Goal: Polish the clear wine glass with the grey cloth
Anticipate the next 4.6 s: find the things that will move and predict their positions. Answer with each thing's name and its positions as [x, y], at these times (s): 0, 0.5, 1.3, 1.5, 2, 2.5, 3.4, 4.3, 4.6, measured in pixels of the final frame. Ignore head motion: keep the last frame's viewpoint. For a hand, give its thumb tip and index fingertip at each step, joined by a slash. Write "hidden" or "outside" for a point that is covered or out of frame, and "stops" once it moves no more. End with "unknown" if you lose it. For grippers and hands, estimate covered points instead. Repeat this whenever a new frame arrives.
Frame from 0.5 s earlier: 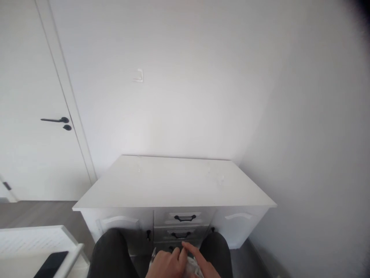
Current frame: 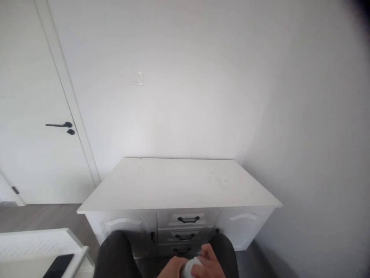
grey cloth: hidden [209, 271] [204, 262] [220, 223] [228, 202] [216, 198] [205, 194] [197, 192] [196, 191]
clear wine glass: [172, 253] [176, 247] [204, 232] [221, 197] [227, 184] [222, 180] stops
left hand: outside [190, 253]/[183, 247] [198, 275]/[181, 226] [191, 266]/[184, 240] [189, 265]/[187, 255] [189, 265]/[188, 261] [183, 256]/[181, 263] [134, 174]/[138, 174] [135, 167]/[139, 166]

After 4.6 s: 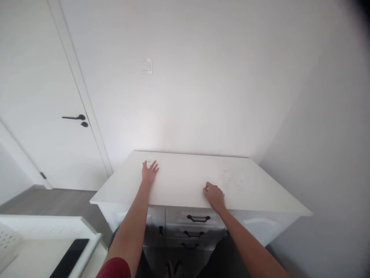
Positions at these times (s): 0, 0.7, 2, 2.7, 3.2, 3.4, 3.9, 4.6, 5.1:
grey cloth: [207, 189] [211, 190] [188, 157] [178, 158] [177, 158] [180, 159] [186, 157] [181, 157] [181, 159]
clear wine glass: [150, 161] [153, 163] [172, 152] [175, 154] [175, 155] [177, 154] [181, 153] [176, 155] [177, 156]
left hand: [143, 162]/[148, 160] [150, 162]/[150, 158] [172, 156]/[171, 150] [177, 160]/[177, 154] [175, 157]/[176, 155] stops
right hand: [207, 188]/[206, 190] [206, 182]/[206, 186] [188, 157]/[189, 156] [178, 159]/[180, 152] [176, 161]/[176, 154] [183, 155]/[182, 153] [186, 155]/[187, 152] [182, 157]/[181, 152] [185, 155]/[182, 154]

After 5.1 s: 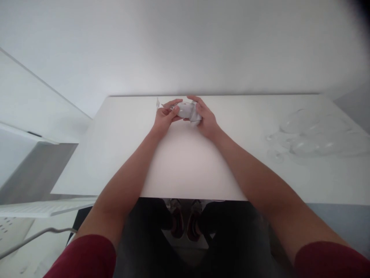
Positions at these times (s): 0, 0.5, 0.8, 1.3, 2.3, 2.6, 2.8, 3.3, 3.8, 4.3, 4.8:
grey cloth: [190, 111] [192, 112] [190, 113] [203, 108] [193, 108] [198, 111] [198, 107] [194, 117] [198, 114] [198, 109] [198, 110]
clear wine glass: [179, 109] [180, 111] [179, 111] [182, 111] [190, 112] [192, 118] [192, 112] [185, 106] [193, 113] stops
left hand: [178, 107]/[182, 101] [179, 108]/[182, 101] [179, 110]/[183, 102] [182, 112]/[186, 102] [188, 116]/[186, 123] [188, 122]/[188, 129] [185, 116]/[188, 123] [182, 108]/[182, 115] [187, 118]/[188, 124] [187, 119]/[186, 126] [189, 119]/[185, 128]
right hand: [197, 102]/[190, 99] [203, 99]/[192, 98] [197, 104]/[190, 98] [202, 100]/[205, 94] [203, 97]/[193, 104] [212, 93]/[195, 99] [210, 96]/[196, 100] [201, 99]/[197, 104] [206, 98]/[202, 102] [215, 93]/[195, 98] [210, 96]/[194, 97]

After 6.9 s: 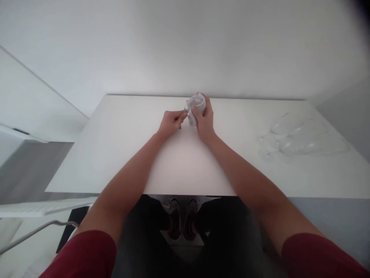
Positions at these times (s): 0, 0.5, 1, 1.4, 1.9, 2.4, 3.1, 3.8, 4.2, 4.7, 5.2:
grey cloth: [197, 106] [202, 107] [201, 107] [205, 107] [203, 107] [200, 114] [202, 112] [203, 108] [197, 110] [186, 117] [185, 116]
clear wine glass: [190, 108] [196, 112] [196, 112] [197, 115] [195, 110] [195, 117] [196, 116] [197, 113] [194, 113] [184, 116] [176, 112]
left hand: [189, 113]/[182, 124] [194, 117]/[190, 126] [195, 117]/[187, 127] [196, 122]/[189, 130] [194, 116]/[188, 126] [192, 119]/[187, 128] [192, 119]/[189, 129] [192, 117]/[189, 128] [191, 118]/[186, 127] [176, 108]/[187, 106] [179, 112]/[180, 102]
right hand: [192, 106]/[198, 94] [190, 109]/[201, 94] [194, 104]/[199, 97] [201, 103]/[201, 99] [192, 106]/[203, 94] [207, 98]/[199, 100] [210, 98]/[199, 100] [201, 100]/[198, 99] [186, 111]/[184, 109] [177, 116]/[181, 126] [170, 123]/[179, 116]

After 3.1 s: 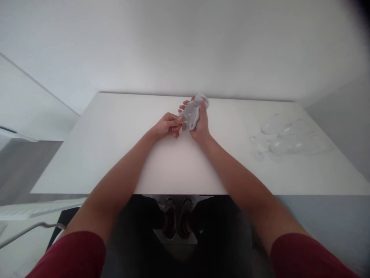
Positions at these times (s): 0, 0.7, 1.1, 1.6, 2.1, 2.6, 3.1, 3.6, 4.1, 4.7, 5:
grey cloth: [194, 112] [194, 109] [189, 110] [177, 117] [178, 116] [175, 123] [174, 126] [180, 119] [187, 122] [187, 109] [180, 118]
clear wine glass: [188, 117] [189, 113] [186, 113] [176, 116] [169, 112] [163, 112] [166, 119] [158, 106] [163, 114] stops
left hand: [184, 119]/[182, 129] [184, 117]/[182, 128] [183, 118]/[178, 128] [167, 108]/[180, 106] [171, 112]/[172, 102] [163, 111]/[170, 101] [159, 115]/[169, 107] [166, 113]/[161, 95] [165, 130]/[167, 111] unknown
right hand: [201, 99]/[192, 101] [193, 101]/[191, 99] [178, 111]/[176, 109] [168, 116]/[174, 126] [163, 123]/[172, 116] [173, 111]/[162, 121] [165, 126]/[164, 134] [189, 100]/[178, 108] [187, 103]/[181, 116] [181, 110]/[186, 97] [172, 119]/[174, 117]

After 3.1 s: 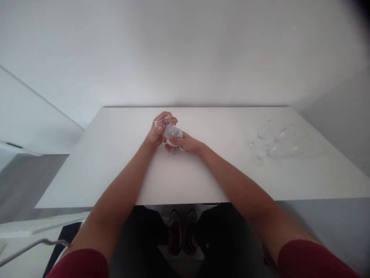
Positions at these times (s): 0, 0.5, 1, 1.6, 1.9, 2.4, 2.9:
grey cloth: [174, 136] [180, 128] [186, 131] [186, 119] [179, 128] [186, 135] [178, 130]
clear wine glass: [166, 129] [158, 118] [163, 125] [162, 123] [162, 123] [163, 125] [166, 124]
left hand: [159, 126]/[169, 118] [166, 123]/[161, 108] [165, 140]/[167, 121] unknown
right hand: [165, 136]/[165, 143] [187, 111]/[177, 118] [185, 113]/[181, 125] [180, 120]/[184, 108] [172, 129]/[173, 126] [180, 118]/[179, 124] [172, 129]/[172, 125]

